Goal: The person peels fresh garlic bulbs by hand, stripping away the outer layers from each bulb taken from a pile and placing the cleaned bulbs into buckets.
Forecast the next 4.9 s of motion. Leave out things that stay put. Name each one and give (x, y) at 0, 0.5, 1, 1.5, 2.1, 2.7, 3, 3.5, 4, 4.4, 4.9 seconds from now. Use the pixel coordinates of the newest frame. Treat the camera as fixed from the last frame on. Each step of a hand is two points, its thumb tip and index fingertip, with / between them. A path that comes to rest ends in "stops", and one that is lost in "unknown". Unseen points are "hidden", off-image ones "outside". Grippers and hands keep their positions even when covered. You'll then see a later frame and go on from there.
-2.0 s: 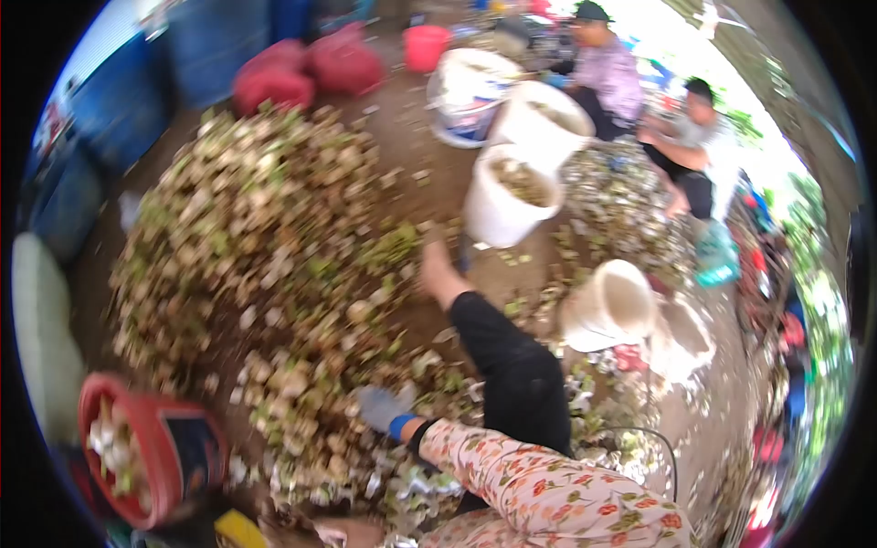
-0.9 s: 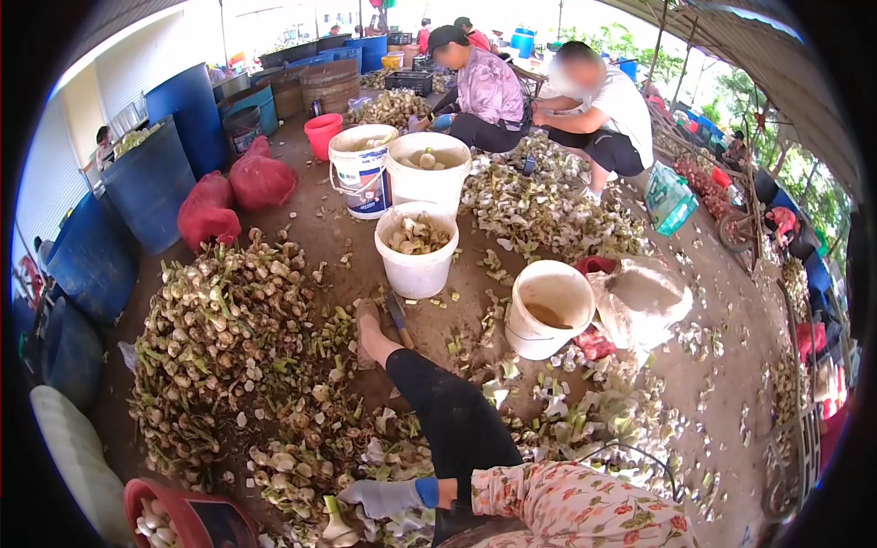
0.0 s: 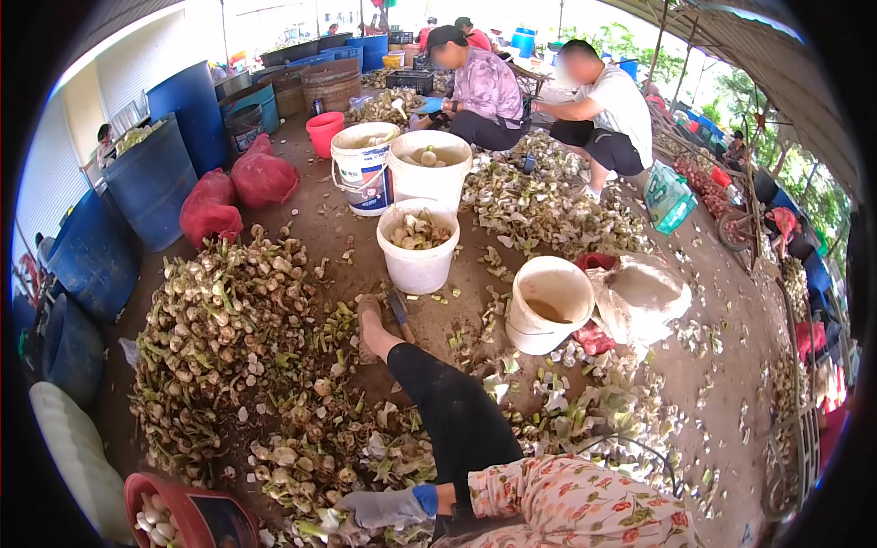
garlic bulb: (333, 523) (336, 530) (297, 543) hidden hidden hidden hidden hidden hidden hidden hidden
garlic bulb: hidden hidden hidden (336, 477) (328, 515) (336, 524) (332, 530) (329, 526) (330, 533) (328, 531) outside
left hand: (342, 527)/(337, 513) (340, 547)/(311, 539) outside/(294, 537) outside (337, 519)/(324, 509) (354, 529)/(322, 520) (317, 535)/(321, 521) (342, 533)/(314, 522) (301, 539)/(325, 521) (324, 534)/(317, 524) outside/(332, 538)
right hand: (348, 522)/(344, 526) (352, 526)/(346, 527) (371, 493)/(364, 483) (347, 483)/(336, 470) (343, 513)/(310, 492) (330, 510)/(335, 508) (334, 515)/(334, 516) (326, 517)/(334, 516) (337, 522)/(325, 513) (333, 520)/(342, 524) (330, 511)/(328, 519)

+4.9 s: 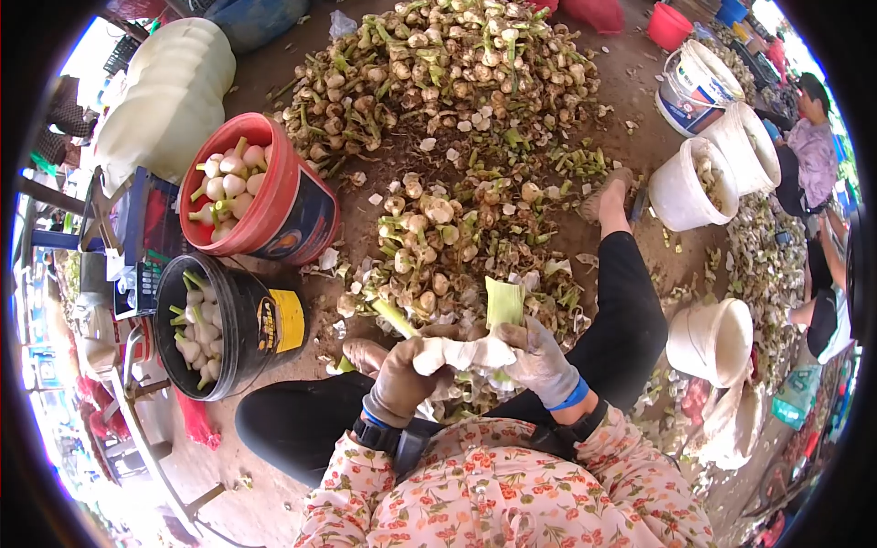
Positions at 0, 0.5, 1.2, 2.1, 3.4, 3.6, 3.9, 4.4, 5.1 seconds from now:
garlic bulb: (426, 353) (378, 329) hidden hidden hidden hidden hidden hidden hidden
garlic bulb: hidden hidden (448, 291) (450, 342) (443, 342) (444, 344) (442, 353) (435, 325) (440, 352)
left hand: (431, 353)/(454, 346) (351, 320)/(377, 316) (351, 301)/(369, 294) (465, 367)/(451, 319) (441, 355)/(439, 318) (432, 352)/(434, 320) (414, 335)/(439, 330) (420, 329)/(416, 308) (454, 382)/(437, 307)
right hand: (502, 325)/(484, 329) (498, 323)/(487, 322) (449, 292)/(454, 278) (464, 329)/(460, 324) (454, 327)/(448, 322) (459, 333)/(454, 328) (464, 344)/(456, 330) (466, 332)/(462, 331) (466, 332)/(467, 295)

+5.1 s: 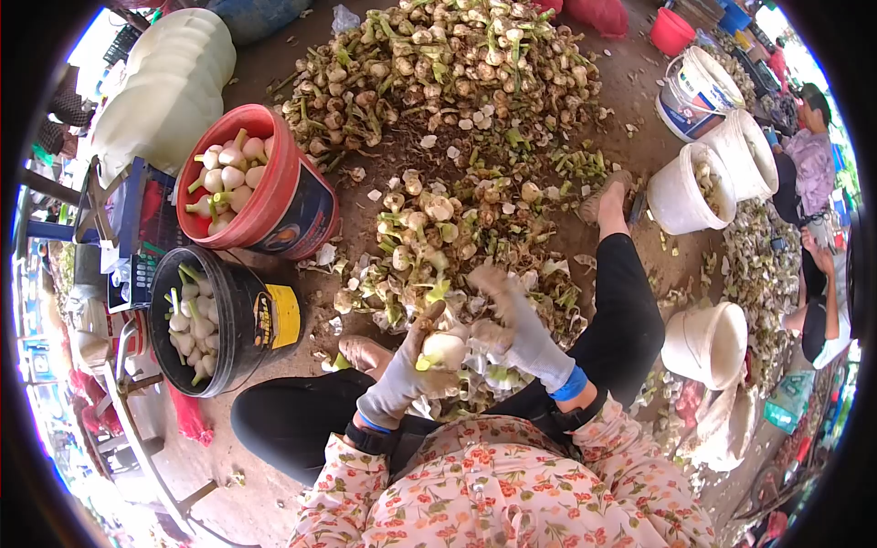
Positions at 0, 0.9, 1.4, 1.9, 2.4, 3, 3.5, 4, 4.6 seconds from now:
garlic bulb: (443, 351) (216, 337) hidden hidden hidden hidden hidden hidden hidden
garlic bulb with thick stalk: hidden hidden (436, 319) (446, 322) (446, 332) (463, 312) (457, 327) (384, 319) (230, 135)
left hand: (456, 381)/(440, 305) (195, 351)/(209, 321) (327, 301)/(342, 306) (450, 334)/(427, 298) (445, 349)/(440, 313) (437, 326)/(436, 305) (442, 335)/(440, 322) (333, 319)/(369, 308) (270, 296)/(283, 300)
right hand: (469, 331)/(471, 293) (492, 334)/(489, 318) (432, 316)/(430, 300) (462, 296)/(456, 287) (472, 325)/(463, 319) (467, 322)/(462, 303) (454, 350)/(446, 338) (522, 322)/(493, 293) (474, 363)/(471, 343)

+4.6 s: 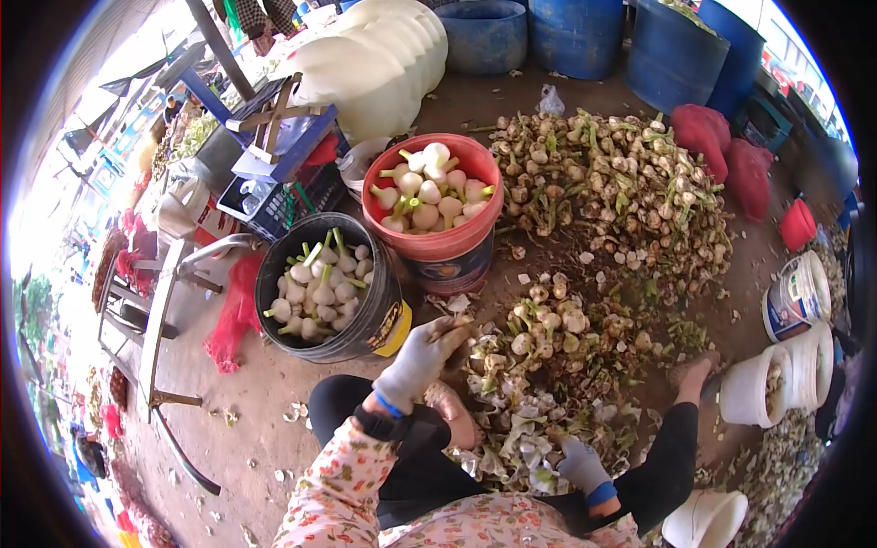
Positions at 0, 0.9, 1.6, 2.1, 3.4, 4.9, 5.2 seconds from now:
peeled garlic bulb: hidden hidden (533, 391) (572, 408) hidden hidden hidden
garlic bulb: hidden hidden hidden hidden (595, 369) (568, 403) (540, 406)
left hand: (465, 328)/(471, 337) (263, 310)/(261, 306) (510, 383)/(511, 372) (547, 400)/(551, 395) (584, 395)/(573, 359) (570, 411)/(569, 391) (539, 387)/(562, 411)
right hand: (549, 457)/(553, 440) (539, 450)/(541, 431) (547, 393)/(549, 362) (584, 418)/(587, 390) (605, 374)/(604, 356) (589, 414)/(586, 419) (588, 420)/(580, 424)

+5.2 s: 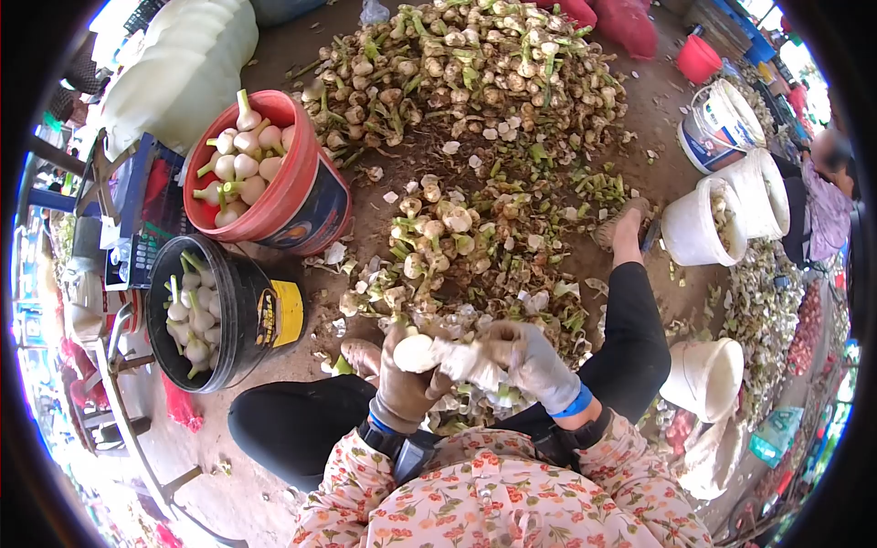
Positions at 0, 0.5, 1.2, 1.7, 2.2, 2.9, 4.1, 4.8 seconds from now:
garlic bulb: (415, 353) (325, 317) hidden hidden hidden hidden hidden hidden
garlic bulb: hidden hidden hidden (468, 321) (469, 340) (455, 344) (457, 345) (450, 349)
left hand: (403, 332)/(450, 346) (292, 309)/(319, 298) (408, 288)/(419, 283) (482, 336)/(460, 295) (485, 362)/(470, 317) (421, 328)/(470, 326) (467, 368)/(454, 310) (429, 332)/(435, 327)
right hand: (481, 351)/(476, 355) (507, 370)/(506, 358) (502, 264)/(509, 250) (483, 308)/(481, 294) (478, 324)/(477, 322) (477, 334)/(471, 324) (480, 348)/(476, 313) (469, 349)/(468, 318)

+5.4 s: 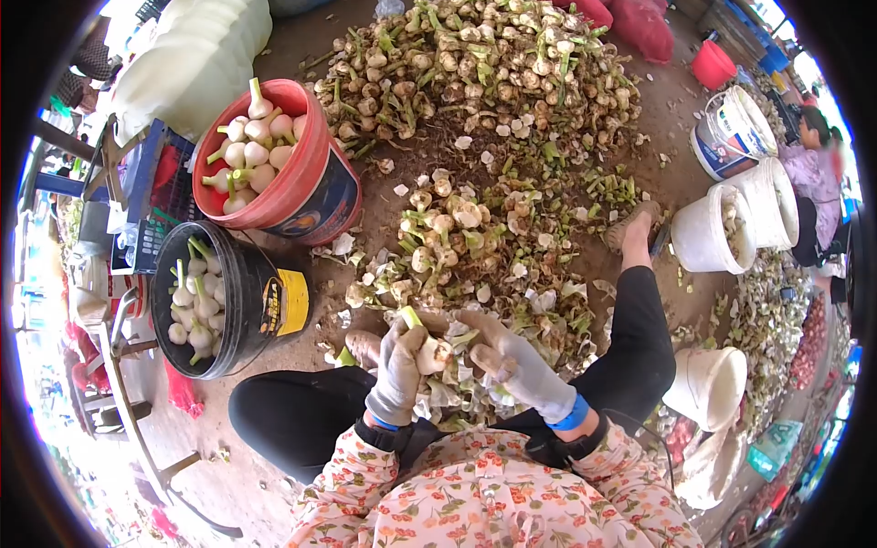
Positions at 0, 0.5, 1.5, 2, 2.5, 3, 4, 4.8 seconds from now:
small garlic bulb: hidden hidden hidden (473, 252) (467, 328) (464, 347) (458, 350) (466, 357)
left hand: (418, 330)/(438, 325) (424, 332)/(441, 330) (247, 289)/(270, 275) (458, 288)/(448, 266) (482, 345)/(464, 315) (475, 365)/(460, 331) (465, 366)/(459, 336) (469, 373)/(468, 332)
right hand: (469, 352)/(459, 323) (472, 358)/(459, 334) (533, 218)/(538, 196) (489, 248)/(484, 234) (469, 314)/(470, 314) (477, 344)/(470, 342) (493, 330)/(494, 327) (501, 321)/(504, 273)

